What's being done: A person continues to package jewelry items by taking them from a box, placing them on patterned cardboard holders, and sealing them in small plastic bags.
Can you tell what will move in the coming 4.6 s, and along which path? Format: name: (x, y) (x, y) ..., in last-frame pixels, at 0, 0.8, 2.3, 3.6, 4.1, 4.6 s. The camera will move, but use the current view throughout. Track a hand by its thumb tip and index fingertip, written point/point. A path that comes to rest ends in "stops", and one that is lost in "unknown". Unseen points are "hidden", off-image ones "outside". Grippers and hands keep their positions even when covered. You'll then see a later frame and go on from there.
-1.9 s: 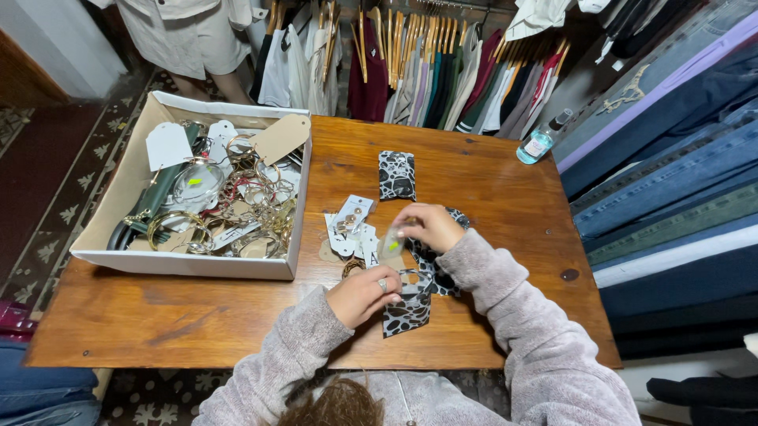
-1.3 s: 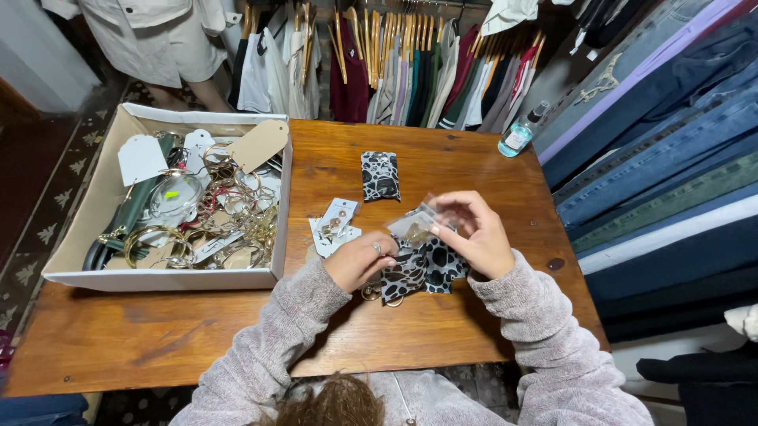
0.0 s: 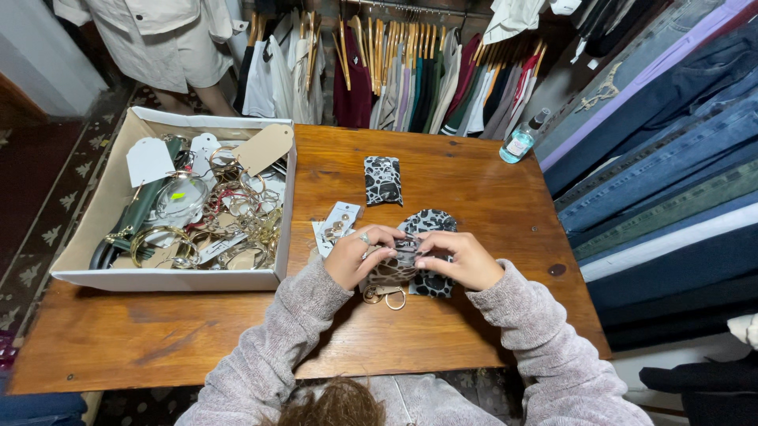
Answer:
black-spotted plastic bag: (391, 265) (386, 186) stops
black-spotted plastic bag: hidden hidden (417, 305) (399, 291) (400, 271) (382, 270)
kraft tag with gold hoop earrings: (392, 295) (392, 295) (392, 295) hidden (409, 221) (418, 236)
left hand: (395, 249)/(393, 247) (359, 238)/(366, 232) (409, 271)/(406, 278) (380, 289)/(378, 283) (390, 270)/(387, 265) (387, 269)/(384, 264)
right hand: (415, 262)/(417, 254) (430, 183)/(428, 173) (419, 290)/(419, 267) (396, 252)/(392, 249) (438, 218)/(443, 201) (448, 220)/(435, 215)

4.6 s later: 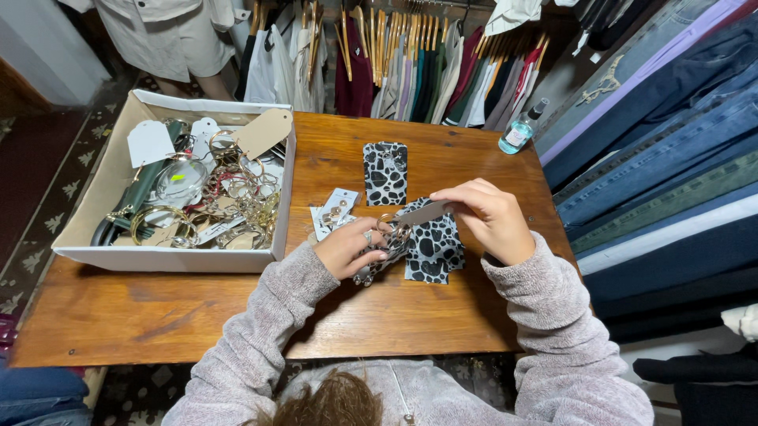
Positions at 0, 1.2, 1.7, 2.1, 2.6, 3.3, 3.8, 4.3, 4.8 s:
black-spotted plastic bag: (381, 254) (386, 253) (403, 255) (386, 258) (391, 252) (405, 236) (405, 220) (422, 147) (416, 159)
kraft tag with gold hoop earrings: (417, 217) (416, 224) (415, 226) (409, 237) (404, 218) hidden hidden hidden hidden
left hand: (386, 253)/(384, 248) (403, 249)/(401, 243) (403, 244)/(397, 239) (405, 237)/(399, 234) (399, 221)/(389, 221) (404, 213)/(394, 215) (404, 214)/(403, 211) (376, 203)/(377, 194) (383, 211)/(388, 207)
right hand: (446, 202)/(434, 197) (435, 211)/(430, 207) (425, 217)/(422, 204) (418, 227)/(408, 222) (405, 233)/(412, 200) (424, 211)/(425, 202) (408, 223)/(409, 214) (426, 136)/(432, 123) (435, 206)/(433, 196)

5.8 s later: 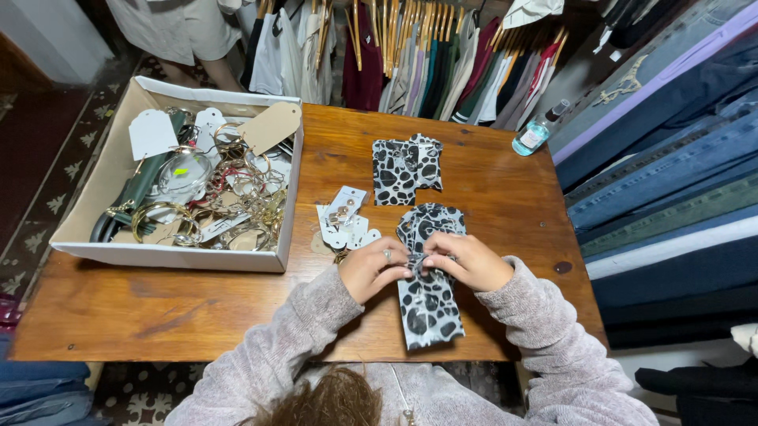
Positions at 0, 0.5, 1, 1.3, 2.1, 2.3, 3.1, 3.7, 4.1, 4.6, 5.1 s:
black-spotted plastic bag: (429, 303) (399, 298) (391, 276) (403, 262) (397, 269) (402, 261) (454, 159) (425, 159) stops
black-spotted plastic bag: hidden hidden hidden hidden hidden hidden hidden hidden (433, 240) (425, 277) (412, 292)
plastic-wrapped card of small earrings: (345, 206) (345, 206) (351, 207) (421, 203) (418, 233) hidden hidden hidden hidden hidden hidden
white card with silver ball earrings: (372, 265) (372, 265) (372, 265) (372, 265) (372, 265) (372, 265) (372, 265) (372, 265) (372, 265) (372, 265) (385, 253)
left hand: (410, 272)/(408, 265) (390, 279)/(391, 276) (377, 254)/(380, 256) (386, 239)/(390, 242) (401, 231)/(400, 225) (403, 232)/(404, 227) (386, 224)/(387, 209) (383, 230)/(386, 214) (404, 235)/(408, 220) (417, 252)/(414, 245) (406, 252)/(405, 250)
right hand: (424, 258)/(424, 256) (357, 189)/(363, 166) (354, 193)/(355, 187) (441, 190)/(442, 181) (426, 234)/(423, 217) (423, 241)/(412, 242) (475, 139)/(474, 132) (457, 160)/(453, 152) (438, 229)/(442, 225) (423, 254)/(427, 248) (424, 265)/(425, 259)

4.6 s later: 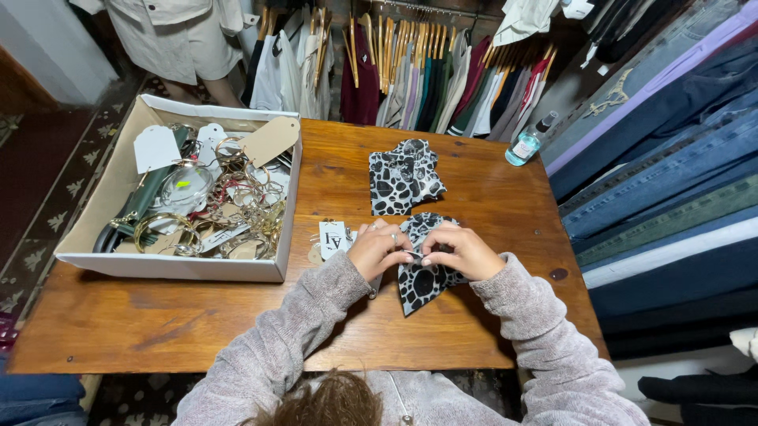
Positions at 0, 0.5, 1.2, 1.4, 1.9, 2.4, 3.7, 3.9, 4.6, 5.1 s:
black-spotted plastic bag: (420, 280) (407, 295) (392, 276) (391, 269) (393, 267) (396, 264) (370, 182) stops
white card with silver ball earrings: (374, 284) (384, 265) (394, 246) (417, 219) (420, 238) (419, 243) hidden hidden hidden hidden
left hand: (413, 259)/(410, 252) (402, 259)/(401, 257) (388, 264)/(387, 258) (388, 262)/(386, 257) (396, 253)/(392, 247) (401, 256)/(396, 250) (352, 222)/(356, 210) (350, 223)/(353, 213) (408, 241)/(399, 224) (399, 243)/(402, 232)
right hand: (418, 260)/(423, 255) (420, 270)/(421, 265) (382, 255)/(376, 238) (434, 208)/(430, 199) (443, 217)/(438, 212) (432, 227)/(425, 223) (381, 164)/(377, 143) (412, 175)/(410, 166) (421, 245)/(425, 242) (417, 237)/(415, 231)

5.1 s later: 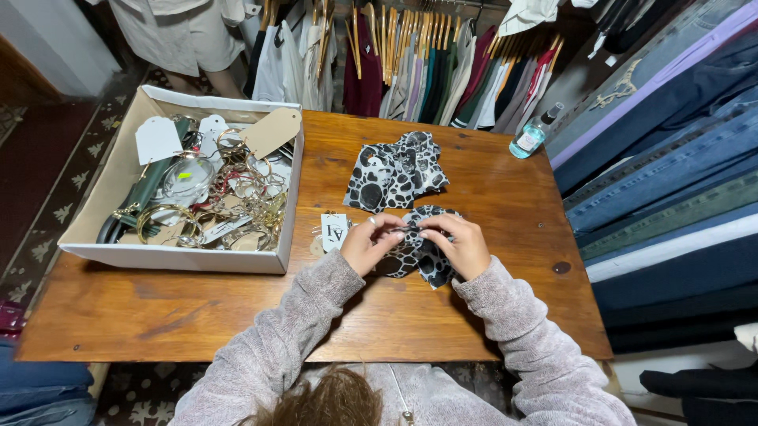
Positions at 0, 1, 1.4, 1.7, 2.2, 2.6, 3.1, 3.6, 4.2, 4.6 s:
black-spotted plastic bag: (403, 251) (400, 248) (394, 254) (386, 270) (392, 299) (387, 286) (380, 265) (391, 255) (396, 245) (419, 181)
small white earring card: (362, 236) (362, 236) (362, 236) (362, 236) (362, 236) (362, 236) (381, 215) (401, 238) hidden hidden
left hand: (402, 236)/(405, 225) (395, 233)/(389, 225) (396, 231)/(390, 225) (395, 232)/(390, 227) (390, 287)/(388, 277) (376, 275)/(377, 272) (372, 267)/(376, 261) (390, 253)/(391, 248) (385, 241)/(388, 237) (452, 269)/(446, 241)
right hand: (420, 230)/(418, 224) (411, 252)/(411, 252) (406, 266)/(409, 259) (400, 280)/(402, 259) (392, 286)/(398, 267) (369, 235)/(363, 216) (395, 207)/(392, 200) (414, 229)/(411, 223) (413, 240)/(411, 233) (452, 156)/(452, 149)

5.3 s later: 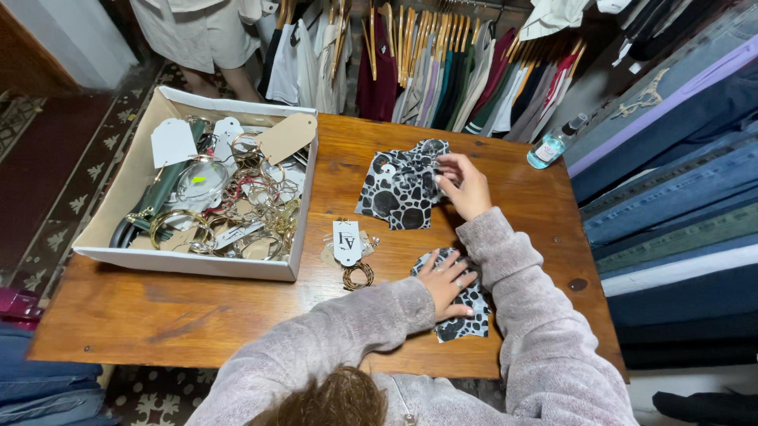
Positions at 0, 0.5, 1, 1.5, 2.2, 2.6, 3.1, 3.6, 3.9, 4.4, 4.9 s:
black-spotted plastic bag: hidden (429, 288) (423, 283) (416, 281) (421, 288) (420, 286) (418, 296) (413, 322) (417, 313) (411, 311) (410, 271)
white AI tag with dark gold hoops: (348, 247) (348, 247) (348, 247) (348, 247) (348, 247) (348, 247) (348, 247) (348, 247) (348, 247) (349, 240) (414, 244)
left hand: (477, 311)/(475, 276) (427, 261)/(424, 256) (416, 249)/(419, 253) (416, 253)/(420, 261) (417, 259)/(414, 250) (416, 256)/(418, 245) (414, 255)/(414, 238) (411, 298)/(409, 293) (409, 295)/(411, 292) (412, 291)/(415, 284) (402, 262)/(407, 261)
right hand: (436, 178)/(439, 158) (437, 257)/(435, 252) (429, 252)/(429, 251) (425, 262)/(426, 261) (423, 256)/(425, 241) (427, 255)/(426, 256) (425, 264)/(423, 265) (417, 303)/(423, 293) (402, 255)/(398, 253) (354, 258)/(347, 245) (438, 220)/(429, 215)

